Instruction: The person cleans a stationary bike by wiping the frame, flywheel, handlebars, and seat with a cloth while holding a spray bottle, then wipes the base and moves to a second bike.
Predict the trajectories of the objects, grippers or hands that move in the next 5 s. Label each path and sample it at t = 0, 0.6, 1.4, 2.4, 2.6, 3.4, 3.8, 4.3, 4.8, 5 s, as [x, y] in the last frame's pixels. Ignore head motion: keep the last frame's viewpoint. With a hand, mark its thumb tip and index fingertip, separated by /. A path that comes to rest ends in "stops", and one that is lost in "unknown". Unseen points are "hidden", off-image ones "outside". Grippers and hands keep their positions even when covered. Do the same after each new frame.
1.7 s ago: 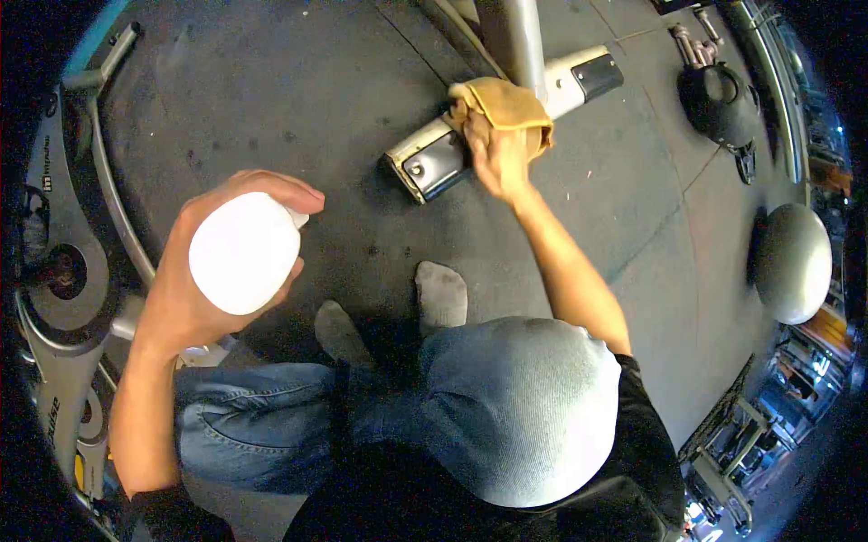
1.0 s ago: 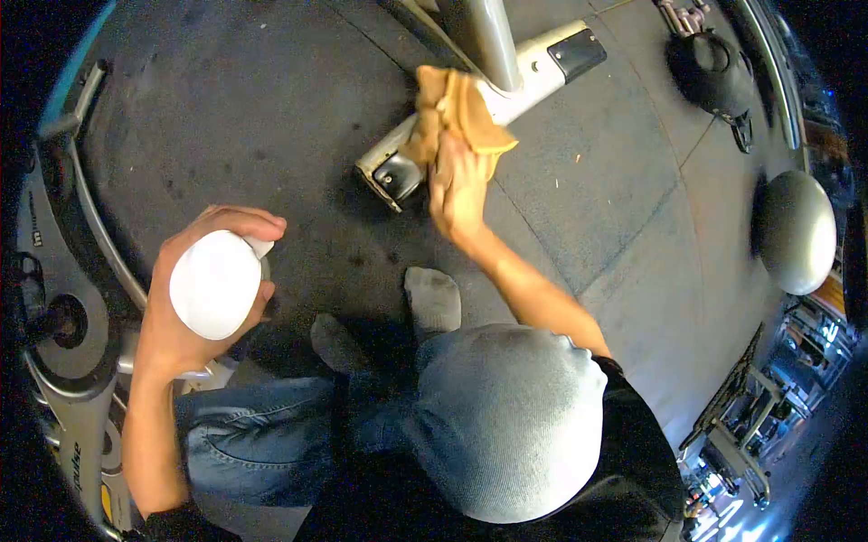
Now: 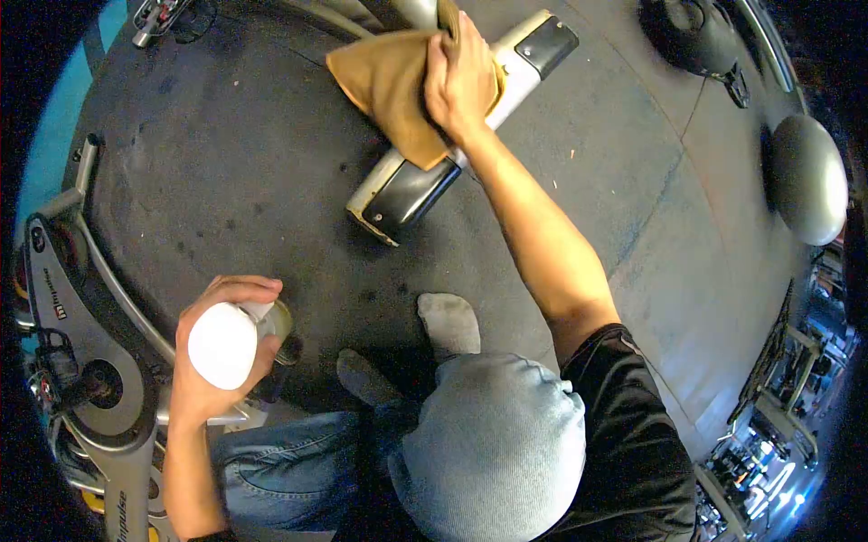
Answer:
spray bottle with white trigger head: [237, 337] [225, 332] [221, 346] [231, 315] [235, 312] [232, 266] [360, 52] [344, 41] [299, 36] [303, 31]
yellow-brown cleaning cloth: [410, 84] [407, 56] [411, 37] [442, 60] [452, 54] [447, 71] [469, 84] [499, 63] outside outside
left hand: [272, 347]/[269, 300] [262, 339]/[256, 287] [258, 352]/[252, 305] [267, 325]/[262, 277] [272, 322]/[269, 272] [246, 286]/[204, 220] [382, 79]/[371, 18] [375, 37]/outside [334, 17]/outside [339, 16]/outside
right hand: [427, 43]/[461, 15] [424, 42]/[439, 10] [400, 45]/outside [398, 31]/[416, 8] [419, 14]/outside [409, 59]/[459, 28] [448, 98]/[489, 52] [523, 52]/[516, 44] [364, 7]/outside outside

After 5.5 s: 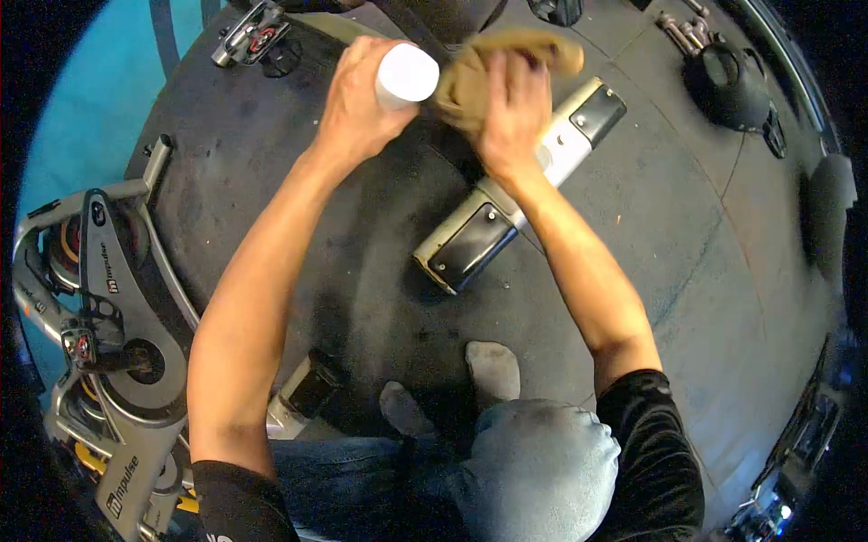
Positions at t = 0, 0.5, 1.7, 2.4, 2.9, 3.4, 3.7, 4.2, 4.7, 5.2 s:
spray bottle with white trigger head: [404, 79] [339, 115] [336, 135] [356, 153] [361, 146] [356, 160] [326, 173] [330, 181] [345, 187] [359, 185]
yellow-brown cleaning cloth: [499, 73] [520, 128] [441, 89] [574, 228] [554, 172] [567, 117] [573, 155] [465, 179] [551, 216] [601, 91]
left hand: [408, 94]/[407, 48] [357, 110]/[354, 60] [359, 123]/[353, 80] [377, 147]/[375, 102] [382, 143]/[386, 99] [377, 157]/[383, 114] [346, 168]/[347, 121] [352, 172]/[353, 127] [364, 184]/[368, 147] [378, 189]/[382, 151]
right hand: [471, 102]/[475, 55] [479, 130]/[483, 93] [406, 99]/[405, 69] [612, 206]/[591, 201] [531, 190]/[549, 171] [542, 109]/[552, 99] [556, 167]/[561, 153] [425, 212]/[450, 201] [518, 226]/[532, 201] [582, 79]/[597, 64]

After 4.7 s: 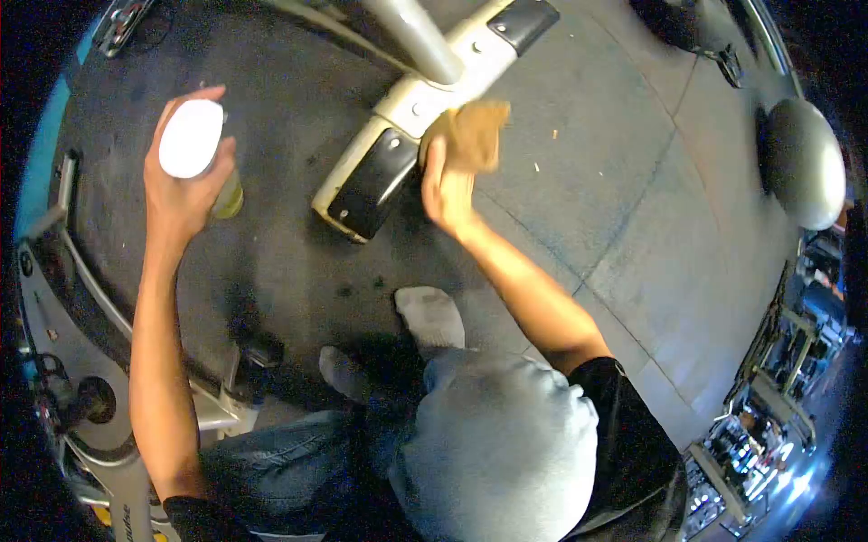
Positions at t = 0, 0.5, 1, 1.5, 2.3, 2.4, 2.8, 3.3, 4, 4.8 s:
spray bottle with white trigger head: [201, 152] [212, 146] [633, 243] [542, 110] [312, 344] [300, 338] [270, 347] [303, 363] [339, 349] [577, 367]
yellow-brown cleaning cloth: [469, 135] outside [598, 130] [633, 144] [480, 37] [497, 25] [576, 145] [361, 157] [490, 16] outside
left hand: [223, 142]/[219, 97] [238, 143]/[235, 97] [619, 199]/[620, 129] [561, 110]/[542, 87] [326, 329]/[295, 283] [316, 323]/[285, 289] [289, 334]/[248, 324] [294, 350]/[263, 338] [297, 363]/[276, 371] [591, 336]/[561, 328]
right hand: [430, 152]/[445, 121] outside [620, 151]/[592, 138] [684, 158]/[664, 135] [468, 25]/outside [463, 3]/outside [602, 71]/[583, 65] [381, 190]/[356, 172] [466, 43]/[451, 24] outside

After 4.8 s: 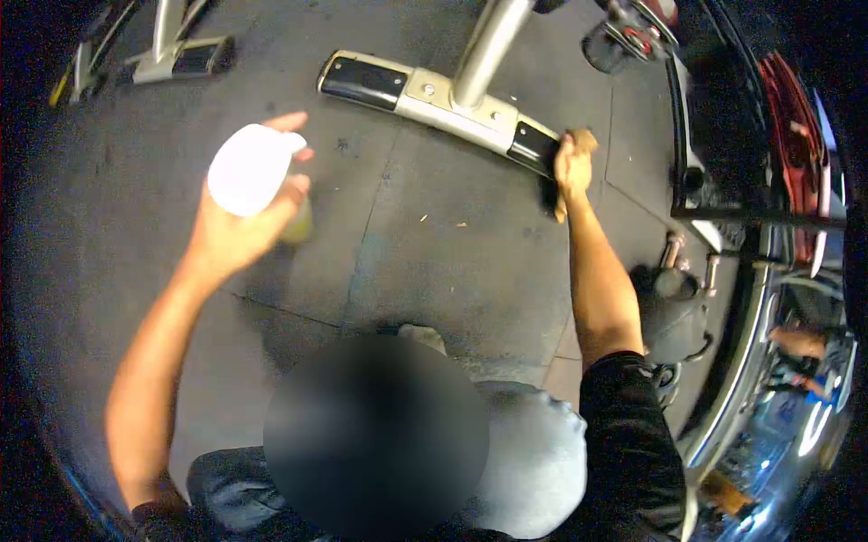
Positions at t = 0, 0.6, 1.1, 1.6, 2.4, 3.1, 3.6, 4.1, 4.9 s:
spray bottle with white trigger head: [263, 182] [512, 176] [555, 94] [595, 75] [696, 60] [751, 7] [751, 22] hidden hidden
yellow-brown cleaning cloth: [575, 163] [736, 213] [676, 168] [735, 48] hidden outside outside hidden hidden
left hand: [295, 189]/[302, 133] [572, 176]/[554, 131] [595, 79]/[576, 45] [608, 87]/[607, 40] [686, 90]/[689, 33] unknown
right hand: [567, 137]/[564, 136] [775, 195]/[744, 181] [727, 164]/[702, 144] [740, 54]/[716, 26] unknown

